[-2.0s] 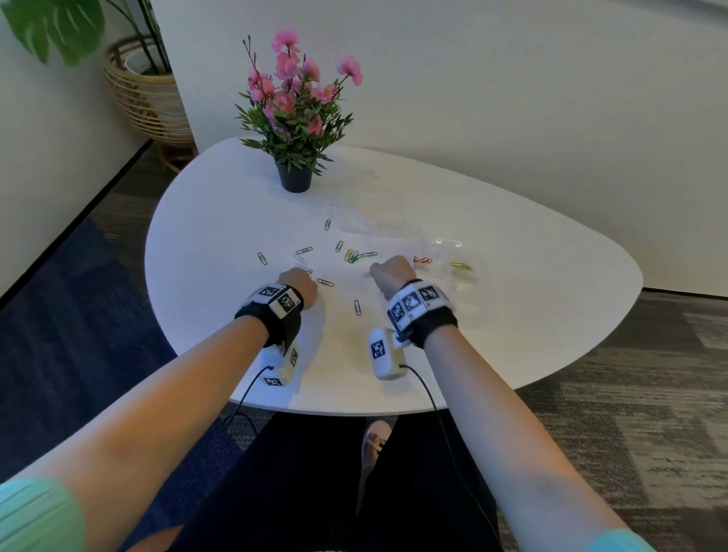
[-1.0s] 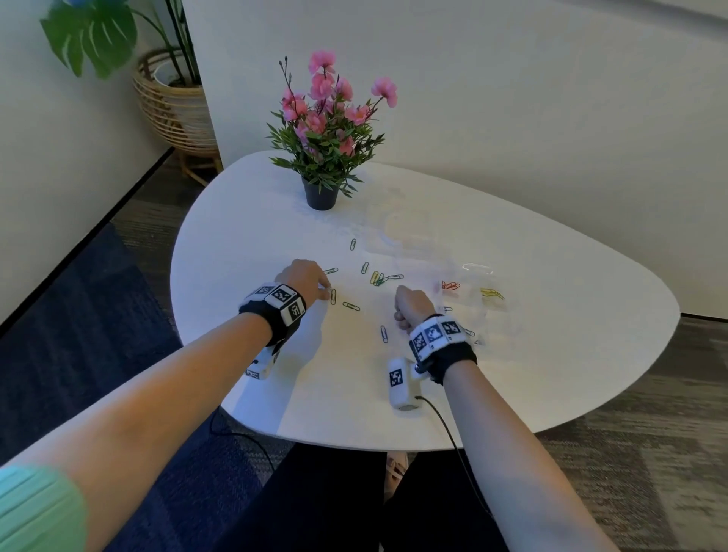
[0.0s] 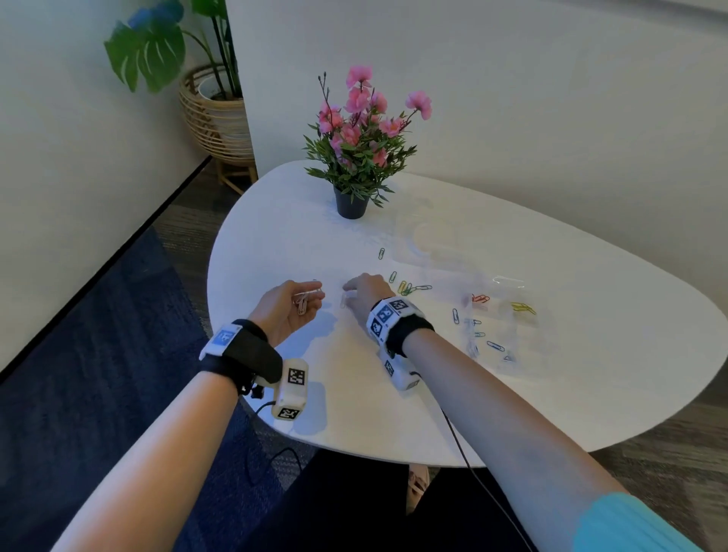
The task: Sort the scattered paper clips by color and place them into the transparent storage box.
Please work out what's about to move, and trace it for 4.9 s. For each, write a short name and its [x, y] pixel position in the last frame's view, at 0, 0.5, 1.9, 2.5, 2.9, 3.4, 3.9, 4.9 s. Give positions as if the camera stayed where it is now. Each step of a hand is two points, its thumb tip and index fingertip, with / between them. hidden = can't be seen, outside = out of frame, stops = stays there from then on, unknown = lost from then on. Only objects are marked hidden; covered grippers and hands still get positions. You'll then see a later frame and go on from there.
left hand: [308, 287]/[323, 286] [293, 298]/[311, 297] [341, 341]/[348, 336] [361, 323]/[369, 316] [399, 323]/[409, 317] [437, 331]/[447, 327] [432, 332]/[425, 322] [356, 329]/[359, 317]
right hand: [354, 296]/[353, 293] [351, 310]/[359, 315] [540, 313]/[526, 314] [404, 344]/[410, 339] [429, 359]/[424, 355] [498, 326]/[492, 321] [479, 362]/[473, 357] [441, 327]/[435, 314]

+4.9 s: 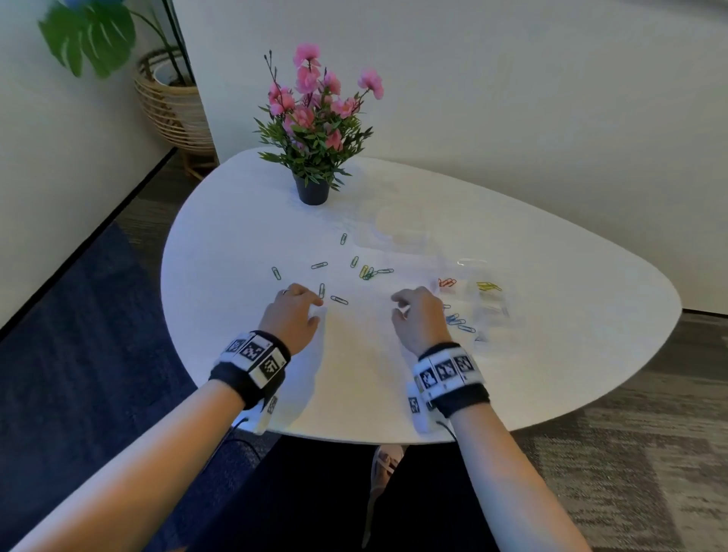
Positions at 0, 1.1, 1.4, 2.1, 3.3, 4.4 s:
green paper clip: [339, 300] [339, 300] [339, 300] [339, 300] [337, 299] [352, 310]
bunch of green paper clips: [370, 274] [370, 274] [370, 274] [370, 274] hidden [378, 286]
left hand: [315, 314]/[318, 302] [302, 336]/[302, 311] [303, 336]/[302, 310] [303, 336]/[302, 310] [303, 337]/[302, 310] [270, 272]/[267, 262]
right hand: [398, 308]/[393, 296] [374, 282]/[375, 283] [392, 268]/[386, 268] [407, 270]/[407, 276] [345, 290]/[356, 298] [373, 286]/[370, 278]

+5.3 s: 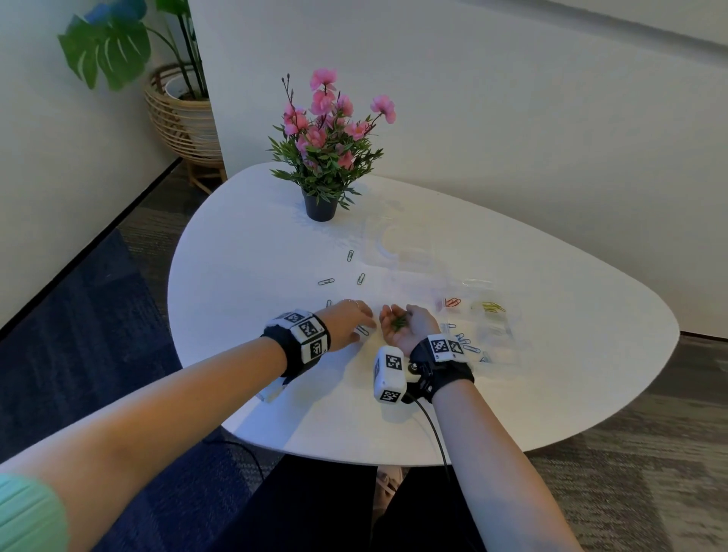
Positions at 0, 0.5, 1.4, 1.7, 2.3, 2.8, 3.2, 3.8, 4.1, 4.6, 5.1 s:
green paper clip: [326, 281] [326, 281] [326, 281] [326, 281] [326, 281] [326, 281] [326, 281] [328, 293] [337, 298] [345, 306] hidden
green paper clip: [329, 304] [329, 304] [329, 304] [329, 304] [329, 304] [329, 304] [329, 304] [330, 301] [339, 300] [346, 308] hidden
bunch of green paper clips: [400, 322] [402, 328] [411, 325] [407, 325] [406, 327] [404, 328] [401, 327] [407, 332] [408, 334] [406, 332] [463, 318]
left hand: [357, 328]/[370, 320] [356, 328]/[356, 318] [361, 286]/[361, 276] [362, 284]/[356, 274] [355, 262]/[354, 249] [347, 273]/[344, 265] [401, 303]/[404, 298] [327, 302]/[322, 302] [330, 300]/[323, 302] [338, 307]/[339, 302] [424, 294]/[432, 286]
right hand: [403, 310]/[393, 310] [407, 313]/[389, 313] [401, 319]/[408, 322] [402, 317]/[403, 318] [407, 316]/[403, 319] [407, 315]/[399, 317] [409, 313]/[396, 313] [407, 320]/[405, 324] [407, 321]/[405, 325] [407, 320]/[399, 321] [458, 307]/[461, 309]

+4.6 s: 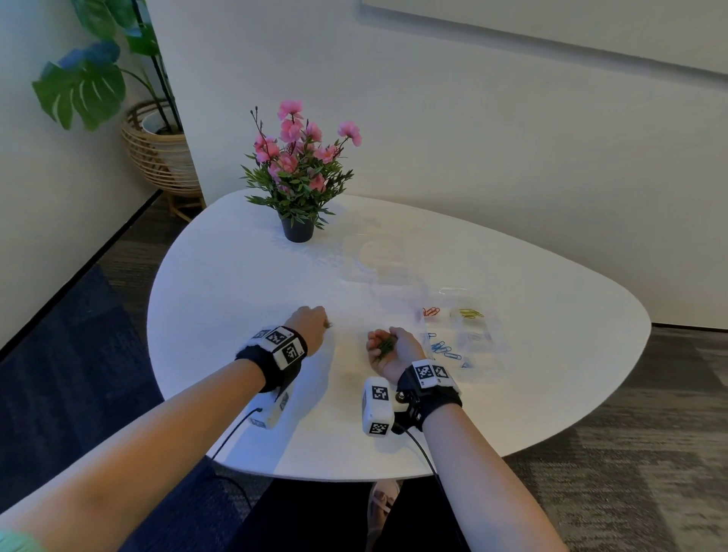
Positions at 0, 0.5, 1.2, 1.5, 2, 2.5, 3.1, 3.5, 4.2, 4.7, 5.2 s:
transparent storage box: [457, 337] [457, 337] [377, 363] [343, 355] [346, 353] [348, 353] [351, 353] [348, 350] stops
bunch of green paper clips: [387, 345] [441, 325] [453, 344] [380, 361] [355, 369] [362, 374] [330, 380] [332, 388] stops
left hand: [319, 325]/[320, 320] [399, 305]/[406, 297] [333, 375]/[333, 376] [303, 357]/[290, 341] [317, 361]/[288, 341] [318, 361]/[321, 365] [310, 373]/[323, 357] [295, 350]/[304, 335] [296, 353]/[304, 338] [296, 351]/[293, 333] [295, 351]/[294, 333]
right hand: [388, 333]/[379, 334] [435, 316]/[436, 317] [454, 334]/[442, 336] [367, 350]/[361, 358] [345, 359]/[336, 366] [358, 364]/[353, 374] [330, 365]/[346, 380] [343, 366]/[328, 370] [335, 362]/[333, 362] [336, 370]/[332, 368] [338, 364]/[328, 366]

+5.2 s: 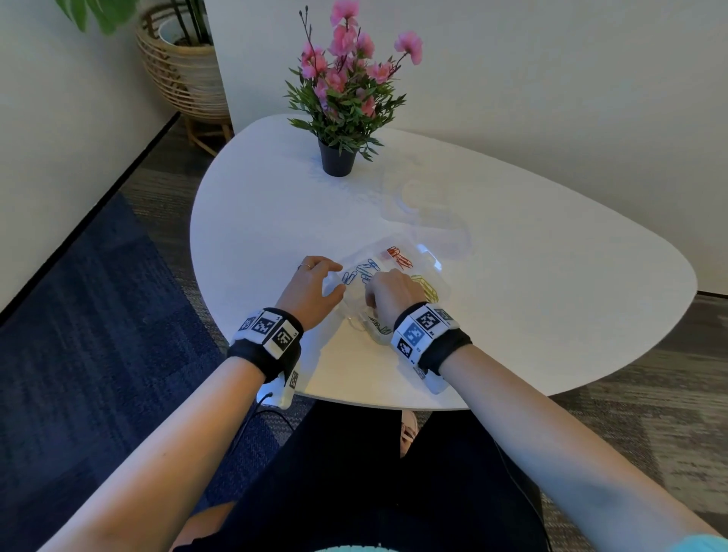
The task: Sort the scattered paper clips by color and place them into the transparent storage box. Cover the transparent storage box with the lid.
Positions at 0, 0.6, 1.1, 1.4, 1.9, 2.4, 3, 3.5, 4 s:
transparent lid with handle: [424, 203] [424, 203] [424, 203] [424, 203] [423, 198] [436, 220] [407, 190] [396, 244] [385, 277]
left hand: [342, 286]/[339, 269] [343, 285]/[341, 265] [343, 284]/[341, 265] [346, 278]/[326, 262] [339, 281]/[324, 262] [342, 277]/[332, 254] [369, 216]/[346, 200] [357, 243]/[348, 237] [348, 269]/[331, 262]
right hand: [385, 302]/[374, 303] [386, 296]/[379, 298] [380, 300]/[373, 299] [388, 243]/[380, 242] [447, 238]/[434, 208] [455, 247]/[452, 252] [472, 227]/[469, 231] [446, 248]/[445, 249] [423, 276]/[446, 293]

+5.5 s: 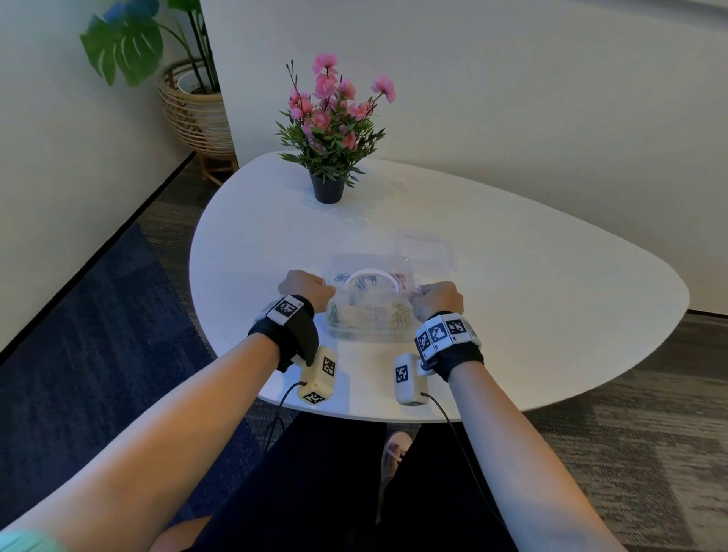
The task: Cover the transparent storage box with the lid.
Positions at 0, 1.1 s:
left hand: [331, 291]/[326, 292] [354, 304]/[333, 271]
right hand: [411, 294]/[413, 304] [382, 305]/[395, 274]

